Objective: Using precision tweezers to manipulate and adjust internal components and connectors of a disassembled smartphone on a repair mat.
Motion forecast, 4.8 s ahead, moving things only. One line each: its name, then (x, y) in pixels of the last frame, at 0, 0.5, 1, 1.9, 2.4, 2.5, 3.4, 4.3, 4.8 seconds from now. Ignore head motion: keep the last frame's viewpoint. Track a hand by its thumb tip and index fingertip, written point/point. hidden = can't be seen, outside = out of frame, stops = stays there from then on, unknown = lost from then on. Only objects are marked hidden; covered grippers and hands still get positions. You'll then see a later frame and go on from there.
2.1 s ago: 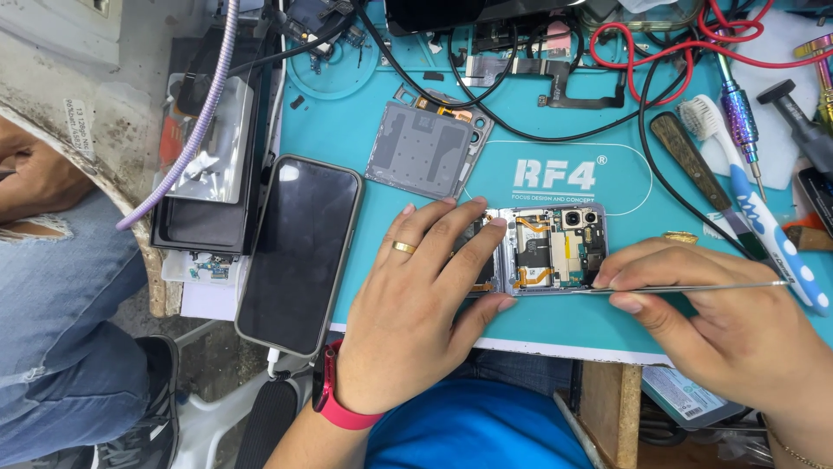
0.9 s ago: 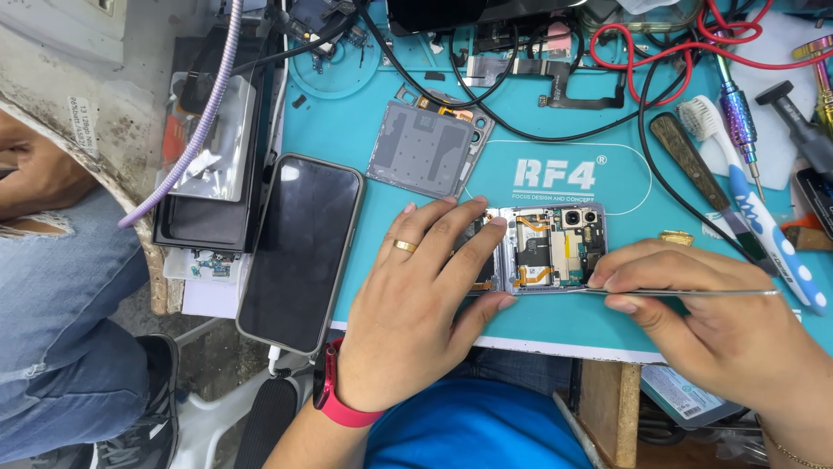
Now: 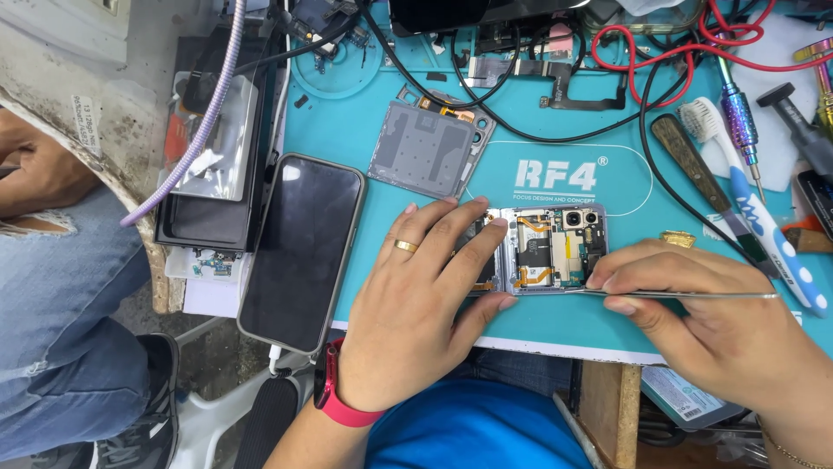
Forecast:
metal precision tweezers: (673, 294) (678, 289) (675, 295) (672, 299) (678, 294) (670, 300) (682, 295) (684, 303) (714, 320)
left hand: (513, 293)/(502, 226) (514, 295)/(501, 228) (513, 293)/(500, 229) (515, 293)/(502, 228) (513, 293)/(500, 229) (515, 293)/(502, 228) (513, 293)/(500, 229) (512, 297)/(500, 236) (566, 330)/(579, 344)
right hand: (620, 303)/(602, 284) (627, 302)/(610, 283) (623, 304)/(606, 287) (624, 304)/(605, 289) (623, 304)/(607, 285) (619, 307)/(601, 288) (625, 301)/(606, 286) (625, 295)/(616, 288) (666, 353)/(665, 309)

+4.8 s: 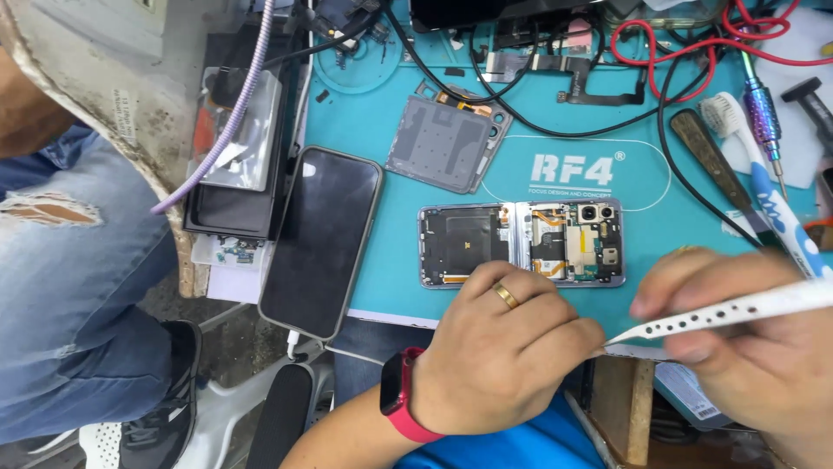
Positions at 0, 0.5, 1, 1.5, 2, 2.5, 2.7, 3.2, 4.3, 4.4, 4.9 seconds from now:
metal precision tweezers: (729, 313) (658, 302) (676, 266) (650, 275) (629, 277) (597, 330) (594, 341) (616, 240) (603, 237) stops
left hand: (579, 318)/(591, 333) (567, 342)/(557, 351) (542, 341)/(557, 319) (529, 377)/(513, 377) (480, 261)/(484, 227) (557, 350)/(559, 317) (561, 347)/(559, 370) outside/(545, 461) (525, 284)/(473, 214) stops
right hand: (679, 345)/(680, 302) (677, 290)/(650, 276) (684, 269)/(669, 252) (655, 285)/(641, 266) (648, 284)/(633, 271) (626, 341)/(613, 320) (629, 354)/(611, 328) (630, 250)/(625, 227) (624, 247)/(611, 231) stops

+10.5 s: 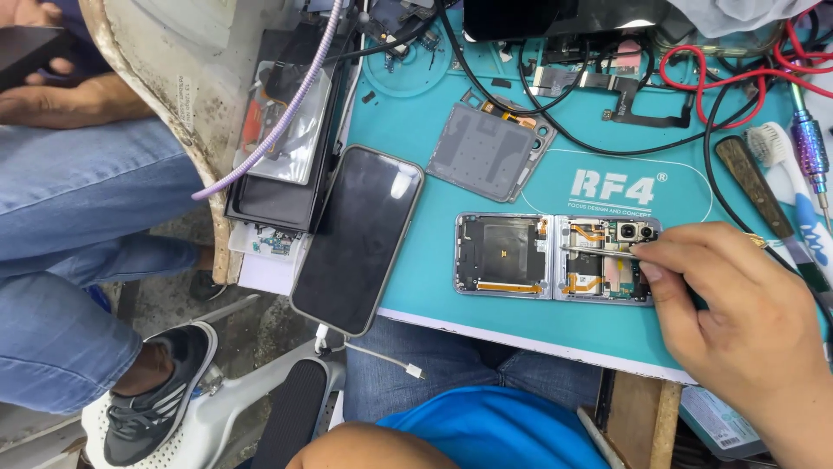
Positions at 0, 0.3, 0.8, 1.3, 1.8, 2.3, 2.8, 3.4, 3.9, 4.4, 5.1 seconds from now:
metal precision tweezers: (630, 255) (635, 260) (707, 223) (702, 277) (660, 296) stops
right hand: (655, 262)/(640, 251) (656, 267)/(644, 251) (740, 255)/(716, 250) (694, 277)/(698, 215) (643, 293)/(623, 265) (643, 290)/(620, 264) stops

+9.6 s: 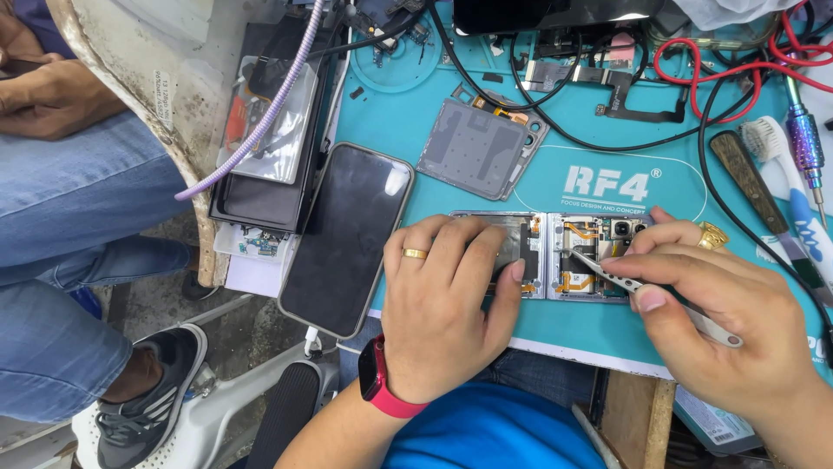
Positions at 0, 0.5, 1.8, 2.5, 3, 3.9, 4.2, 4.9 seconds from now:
metal precision tweezers: (655, 294) (654, 294) (653, 290) (655, 290) (660, 291) (656, 313) (641, 277) (639, 276)
left hand: (514, 260)/(503, 236) (514, 260)/(501, 239) (514, 260)/(501, 239) (515, 261)/(502, 240) (514, 260)/(501, 239) (499, 276)/(516, 292) (517, 333)/(497, 332) (546, 299)/(531, 270)
right hand: (638, 284)/(610, 266) (638, 286)/(612, 265) (636, 285)/(609, 261) (638, 282)/(611, 262) (645, 284)/(616, 263) (655, 322)/(632, 296) (637, 280)/(619, 250) (630, 277)/(609, 249)

